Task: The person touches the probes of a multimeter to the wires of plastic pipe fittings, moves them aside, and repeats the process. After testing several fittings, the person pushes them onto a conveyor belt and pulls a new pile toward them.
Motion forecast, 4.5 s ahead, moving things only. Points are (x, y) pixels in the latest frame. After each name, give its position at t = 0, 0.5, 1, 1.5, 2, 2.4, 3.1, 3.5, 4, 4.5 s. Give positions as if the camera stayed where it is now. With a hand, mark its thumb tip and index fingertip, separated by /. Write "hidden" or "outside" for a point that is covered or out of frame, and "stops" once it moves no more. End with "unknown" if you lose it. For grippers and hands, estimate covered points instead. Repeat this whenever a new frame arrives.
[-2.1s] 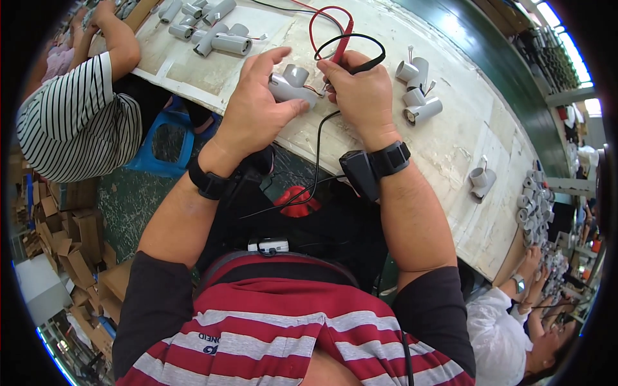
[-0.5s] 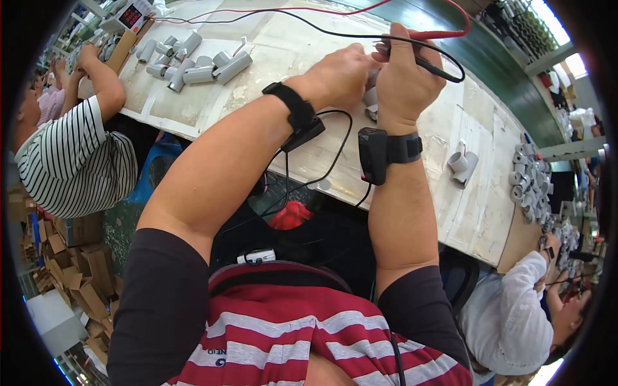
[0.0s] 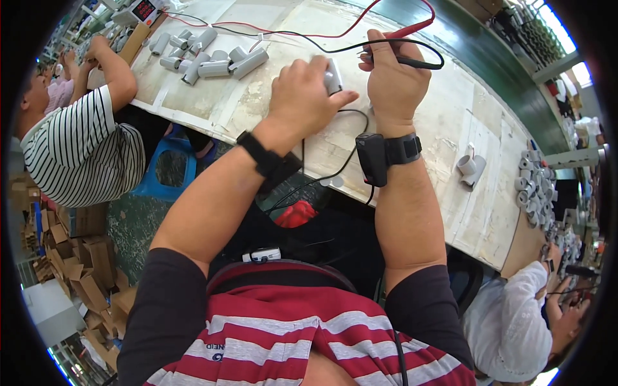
red and black test probes: (398, 46) (355, 58) (324, 72) (313, 77) (309, 80) (310, 79) (314, 85) (314, 79) (331, 75) (335, 69)
gray wired T-shaped fitting: (331, 79) (303, 102) (283, 130) (276, 122) (276, 122) (278, 125) (283, 122) (284, 118) (279, 122) (222, 88)
left hand: (337, 90)/(323, 71) (295, 105)/(300, 93) (273, 104)/(290, 116) (267, 98)/(284, 110) (268, 97)/(285, 110) (271, 99)/(287, 110) (279, 100)/(294, 110) (280, 99)/(294, 106) (273, 103)/(279, 101) (241, 103)/(221, 70)
right hand: (374, 31)/(374, 37) (336, 51)/(334, 57) (304, 72)/(305, 80) (292, 83)/(295, 90) (288, 83)/(294, 91) (291, 81)/(297, 91) (301, 83)/(302, 90) (299, 81)/(303, 89) (314, 72)/(312, 80) (321, 61)/(317, 65)

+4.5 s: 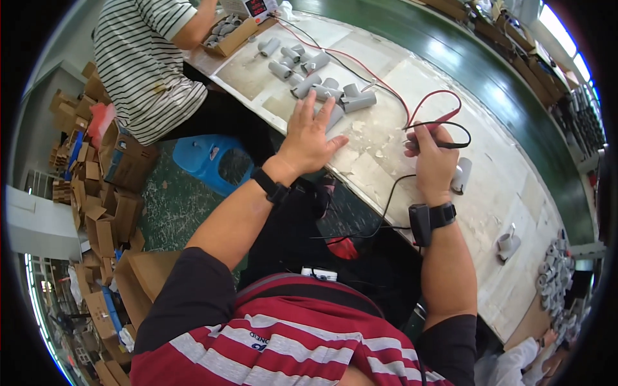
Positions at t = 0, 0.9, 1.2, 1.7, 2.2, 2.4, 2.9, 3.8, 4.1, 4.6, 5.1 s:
red and black test probes: (430, 136) (491, 146) (499, 145) (478, 143) (416, 136) (416, 136) (417, 139) (416, 136) (415, 137) (482, 134) (484, 135)
gray wired T-shaped fitting: (331, 117) (324, 98) stops
gray wired T-shaped fitting: (462, 175) (455, 160) (453, 155) (413, 157) (383, 161) (384, 161) (384, 164) (382, 163) (377, 162) (354, 137) (330, 114)
left hand: (342, 135)/(334, 100) (454, 177)/(462, 171) (442, 166)/(448, 148) (409, 157)/(406, 133) (384, 172)/(382, 151) (387, 172)/(382, 150) (385, 176)/(383, 152) (383, 177)/(384, 148) (377, 173)/(374, 140) (383, 136)/(382, 126) (426, 221)/(447, 202)
right hand: (421, 126)/(416, 128) (488, 126)/(483, 127) (496, 127)/(492, 128) (472, 122)/(466, 126) (403, 129)/(402, 136) (402, 131)/(402, 137) (404, 131)/(403, 138) (404, 130)/(403, 136) (405, 131)/(404, 136) (469, 117)/(463, 121) (465, 119)/(467, 126)

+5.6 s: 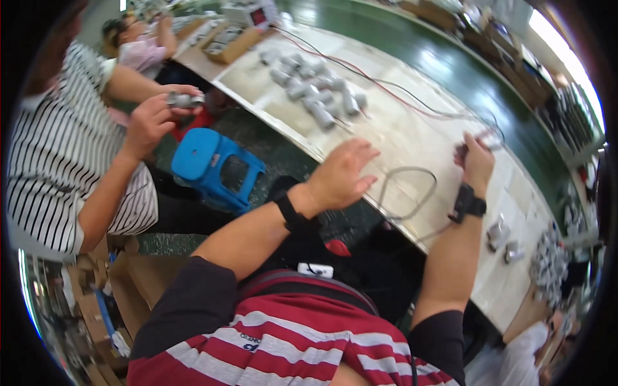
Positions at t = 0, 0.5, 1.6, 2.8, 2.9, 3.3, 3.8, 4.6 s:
red and black test probes: (473, 147) (469, 151) (465, 158) (442, 144) stops
gray wired T-shaped fitting: hidden (168, 123) (168, 123) (216, 120) (250, 137) (346, 181) (349, 178) (366, 143)
left hand: (373, 182)/(377, 153) (361, 180)/(361, 155) (202, 130)/(181, 132) (235, 118)/(222, 109) (266, 134)/(256, 122) (351, 187)/(342, 169) (347, 190)/(336, 170) (359, 160)/(355, 137)
right hand: (466, 131)/(464, 139) (471, 135)/(470, 143) (464, 143)/(472, 149) (465, 132)/(480, 122) (440, 128)/(447, 113) (351, 158)/(346, 161) (351, 160)/(345, 164) (397, 137)/(390, 141)

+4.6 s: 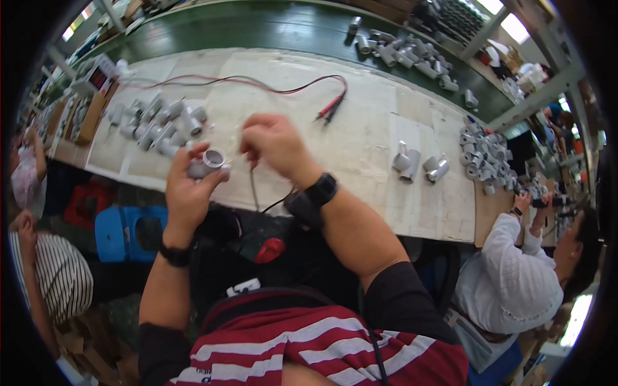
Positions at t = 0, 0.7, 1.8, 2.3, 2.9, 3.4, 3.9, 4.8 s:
gray wired T-shaped fitting: (208, 164) (226, 167) (320, 100) (203, 82) (199, 80) stops
pile of gray fittings: (410, 55) (410, 55) (410, 55) (410, 55) (329, 22) (355, 47) (366, 94) (350, 79)
left hand: (226, 173)/(211, 153) (246, 173)/(231, 149) (316, 105)/(312, 93) (213, 70)/(203, 55) (305, 12)/(304, 14) (360, 32)/(362, 35) (353, 48)/(353, 37) (341, 44)/(342, 39)
right hand: (248, 131)/(244, 139) (302, 124)/(304, 102) (372, 119)/(371, 108) (363, 74)/(367, 62) (371, 43)/(395, 45) (368, 35)/(367, 40) (381, 74)/(376, 60) (357, 50)/(347, 35)

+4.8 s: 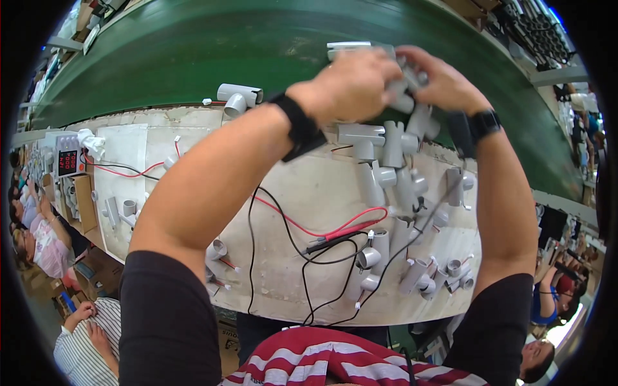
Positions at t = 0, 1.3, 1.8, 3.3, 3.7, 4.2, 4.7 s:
red and black test probes: (338, 236) (338, 236) (338, 236) (312, 303) (317, 322) (315, 293) (320, 265)
pile of gray fittings: (398, 164) (392, 244) stops
left hand: (392, 96)/(393, 79) (367, 170)/(377, 154) (364, 183)/(374, 150) (317, 318)/(323, 312) (314, 331)/(320, 329) (284, 323)/(288, 308) (171, 207)/(160, 189)
right hand: (413, 95)/(396, 54) (422, 161)/(425, 125) (439, 202)/(438, 172) (289, 328)/(290, 306) (293, 345)/(285, 331) (288, 310)/(292, 303) (292, 279)/(297, 272)

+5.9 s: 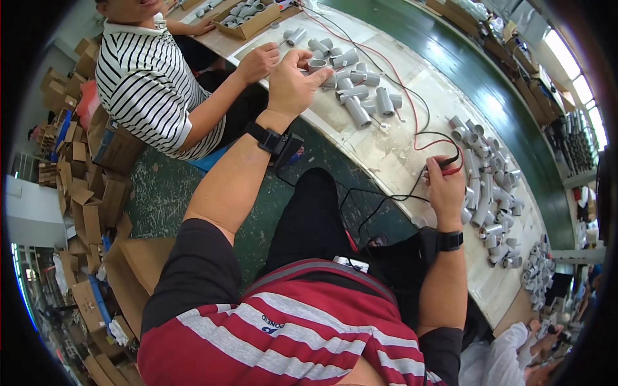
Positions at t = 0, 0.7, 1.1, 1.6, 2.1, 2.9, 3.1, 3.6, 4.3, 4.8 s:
red and black test probes: (443, 168) (444, 169) (444, 170) (445, 167) (448, 173) (452, 189) (451, 188) (445, 169) (509, 158) (513, 169)
gray wired T-shaped fitting: (318, 70) (314, 79) (310, 80) (305, 82) (300, 9) hidden hidden hidden hidden hidden
left hand: (330, 69)/(312, 56) (326, 82)/(307, 55) (321, 88)/(309, 57) (317, 86)/(295, 63) outside/(295, 9) (289, 9)/(284, 8) (286, 6)/(285, 0) (306, 5)/(308, 1) (446, 212)/(467, 200) (453, 232)/(468, 207)
right hand: (430, 161)/(429, 162) (430, 162)/(430, 163) (429, 162)/(429, 164) (429, 163)/(429, 165) (433, 164)/(431, 167) (437, 180)/(436, 180) (435, 179)/(433, 179) (432, 162)/(432, 166) (493, 158)/(495, 163) (500, 164)/(499, 168)

